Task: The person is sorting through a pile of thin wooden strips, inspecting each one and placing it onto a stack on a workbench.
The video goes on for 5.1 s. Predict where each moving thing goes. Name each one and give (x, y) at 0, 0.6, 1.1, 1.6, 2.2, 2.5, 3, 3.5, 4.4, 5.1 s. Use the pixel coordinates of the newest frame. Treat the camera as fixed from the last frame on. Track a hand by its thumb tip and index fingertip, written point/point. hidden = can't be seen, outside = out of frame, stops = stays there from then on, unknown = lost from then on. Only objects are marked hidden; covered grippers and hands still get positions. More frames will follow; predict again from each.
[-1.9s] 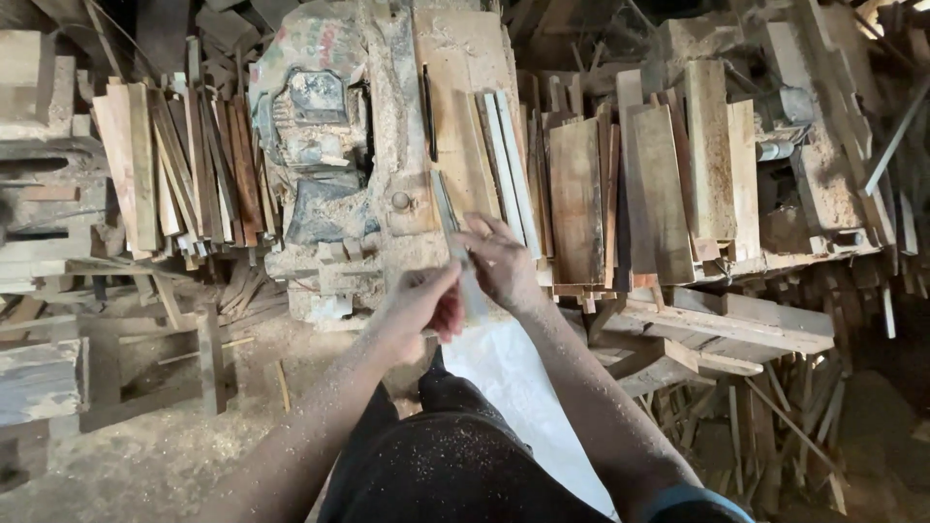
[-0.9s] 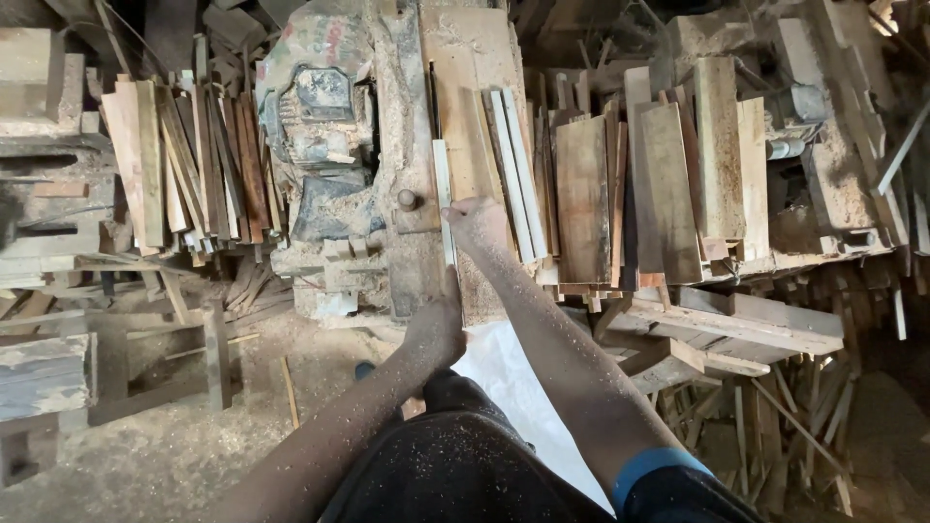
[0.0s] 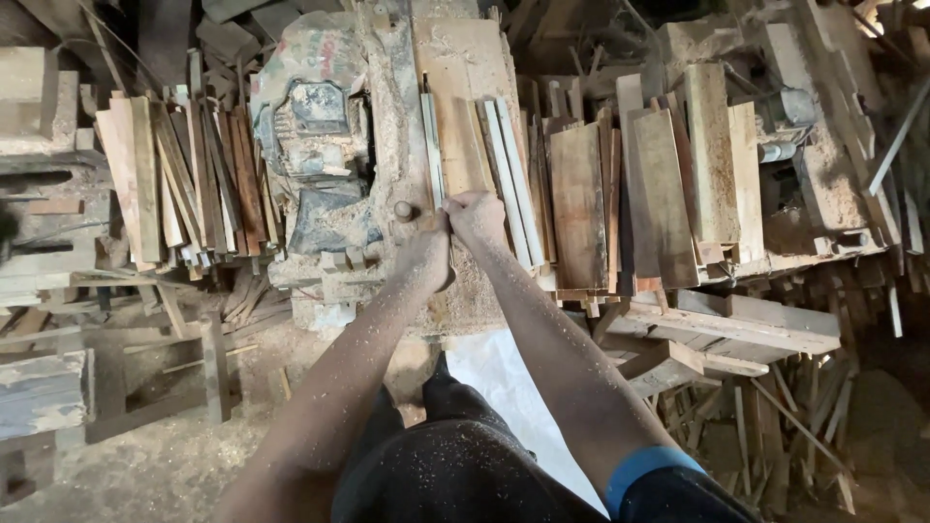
thin pale wooden strip: (434, 171) (445, 232) (490, 201) (481, 174) (494, 165) stops
thin white wooden strip: (507, 182) (507, 182) (507, 182) (503, 184) (507, 179) (519, 181) (470, 248) (450, 242) (443, 191) (437, 143)
left hand: (447, 264)/(444, 220) (465, 318)/(461, 307) (495, 289)/(484, 275) (493, 260)/(476, 244) (519, 226)/(497, 206) (525, 230)/(512, 227) (488, 281)/(470, 290) (477, 339)/(447, 296) (463, 291)/(451, 244) (454, 233)/(442, 192)
right hand: (440, 206)/(440, 206) (454, 270)/(453, 273) (535, 219)/(551, 213) (511, 214)/(524, 212) (519, 223)/(523, 221) (533, 221)/(533, 221) (488, 254)/(489, 266) (445, 227)/(442, 225) (454, 237)/(454, 236) (443, 184)/(442, 185)

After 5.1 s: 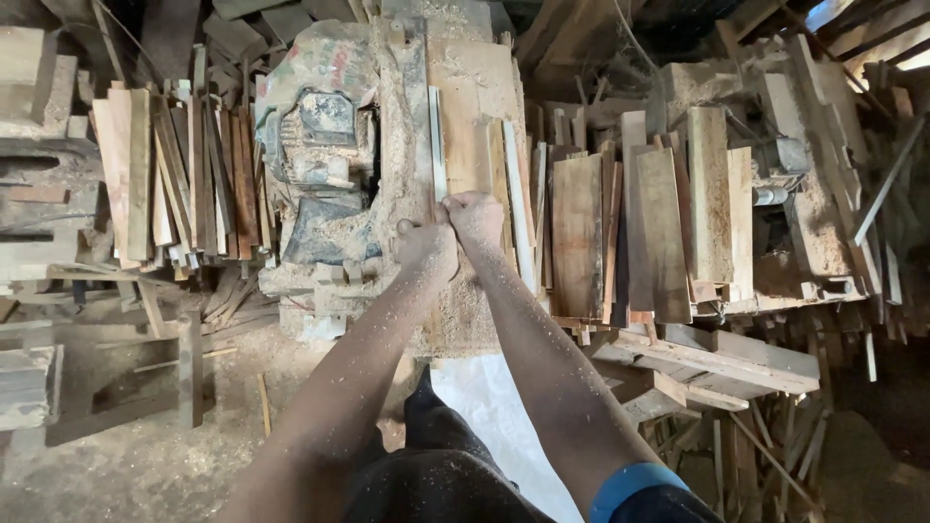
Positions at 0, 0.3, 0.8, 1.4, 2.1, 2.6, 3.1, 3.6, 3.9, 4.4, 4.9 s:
thin white wooden strip: (439, 164) (440, 221) (492, 212) (442, 257) (441, 216) (437, 185) (437, 206) (488, 228) (481, 203) (480, 192) (480, 192)
thin white wooden strip: (519, 203) (519, 203) (519, 203) (519, 203) (519, 203) (519, 203) (519, 203) (519, 203) (517, 191) (528, 214) (520, 262)
left hand: (449, 254)/(439, 212) (454, 312)/(449, 298) (463, 284)/(444, 254) (471, 350)/(443, 298) (445, 325)/(448, 265) (441, 278)/(442, 232) (447, 295)/(448, 258) (490, 315)/(479, 300) (490, 289)/(478, 270) (522, 250)/(508, 255) (490, 320)/(493, 309)
right hand: (441, 204)/(441, 205) (450, 270)/(445, 270) (471, 237)/(467, 229) (439, 247)/(440, 242) (446, 246)/(445, 242) (436, 218)/(437, 218) (439, 241)/(439, 240) (520, 262)/(524, 253) (508, 256)/(524, 244) (531, 261)/(515, 265) (558, 198)/(550, 204)

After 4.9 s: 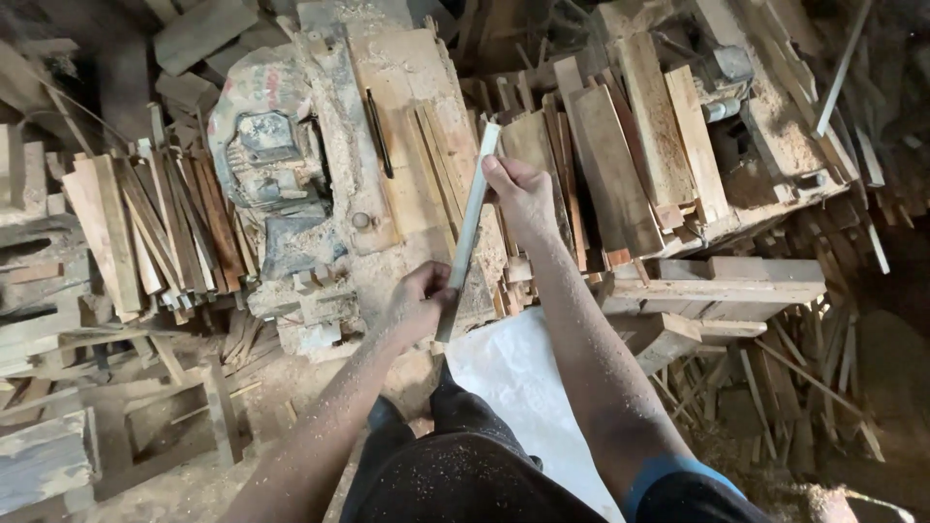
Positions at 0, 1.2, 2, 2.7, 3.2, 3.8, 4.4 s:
thin pale wooden strip: (440, 171) (440, 171) (442, 176) (199, 218) (178, 214) hidden hidden
thin white wooden strip: (429, 177) (429, 177) (429, 181) (193, 222) (174, 218) hidden hidden
thin white wooden strip: (468, 230) (432, 250) (437, 187) (142, 234) (128, 217) hidden hidden
narrow tan wooden slat: (434, 174) (434, 174) (439, 178) (207, 219) (188, 217) hidden hidden
left hand: (454, 292)/(454, 282) (436, 289)/(438, 283) (436, 237)/(437, 239) (190, 284)/(169, 267) (166, 264)/(156, 251) (195, 265)/(202, 253) (460, 226)/(455, 210)
right hand: (487, 160)/(483, 168) (463, 181)/(459, 191) (448, 260)/(452, 249) (212, 301)/(232, 290) (187, 268)/(193, 250) (222, 278)/(205, 258) (482, 215)/(479, 206)

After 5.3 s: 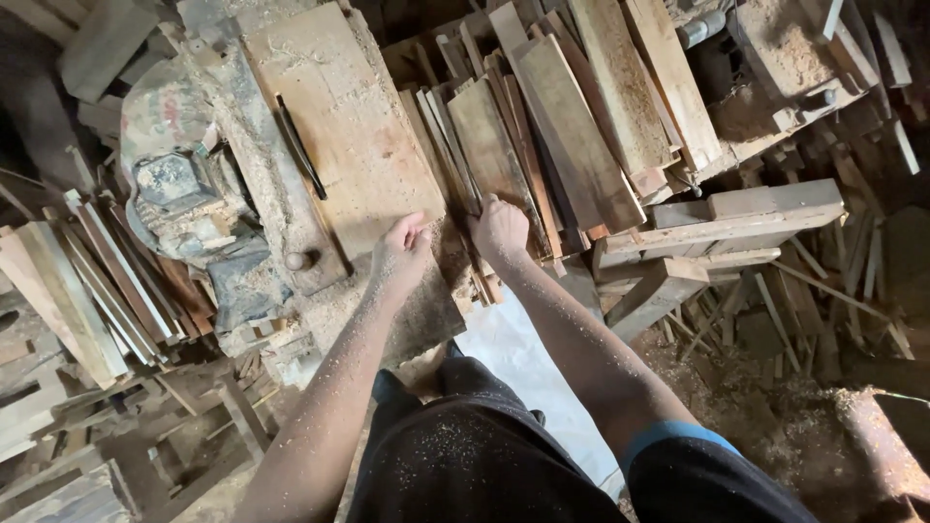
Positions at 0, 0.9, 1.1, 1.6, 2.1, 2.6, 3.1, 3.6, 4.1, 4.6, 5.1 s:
bunch of thin grey wood offcuts: (453, 153) (453, 160) (457, 154) (455, 156) (453, 158) (445, 157) (457, 157) (463, 152) (456, 154) (476, 137) (650, 23)
left hand: (430, 234)/(424, 217) (439, 235)/(428, 214) (447, 236)/(430, 210) (450, 242)/(429, 210) (449, 244)/(428, 207) (452, 245)/(425, 206) (450, 248)/(428, 208) (451, 245)/(432, 204) (454, 245)/(432, 204) (499, 206)/(484, 197) (688, 112)/(665, 107)
right hand: (474, 222)/(484, 218) (474, 217)/(483, 214) (477, 218)/(484, 211) (491, 226)/(485, 211) (492, 224)/(485, 212) (487, 229)/(480, 217) (491, 224)/(487, 211) (492, 220)/(497, 208) (487, 222)/(486, 209) (510, 225)/(501, 214) (657, 105)/(659, 92)

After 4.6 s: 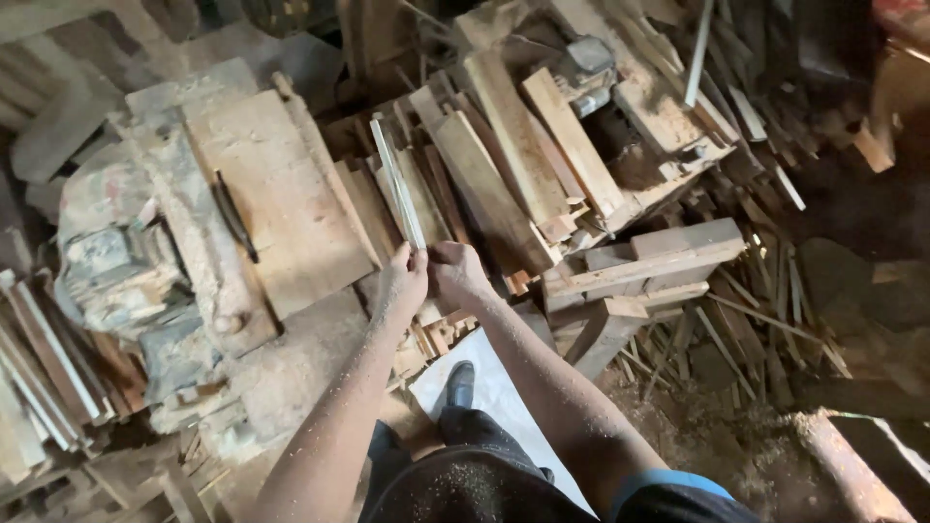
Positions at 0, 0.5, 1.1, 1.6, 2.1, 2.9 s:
bunch of thin grey wood offcuts: (398, 189) (540, 89) (549, 120) stops
wide flat wooden board: (487, 192) (487, 192) (478, 164) (479, 177) (377, 243) (323, 306)
left hand: (421, 249)/(410, 242) (571, 159)/(557, 156) (497, 221)/(490, 219) (496, 228)/(485, 233) (398, 297)/(391, 296) (318, 377)/(301, 378)
right hand: (429, 265)/(422, 256) (555, 154)/(557, 143) (501, 223)/(510, 201) (513, 243)/(518, 235) (390, 249)/(399, 232) (343, 284)/(346, 277)

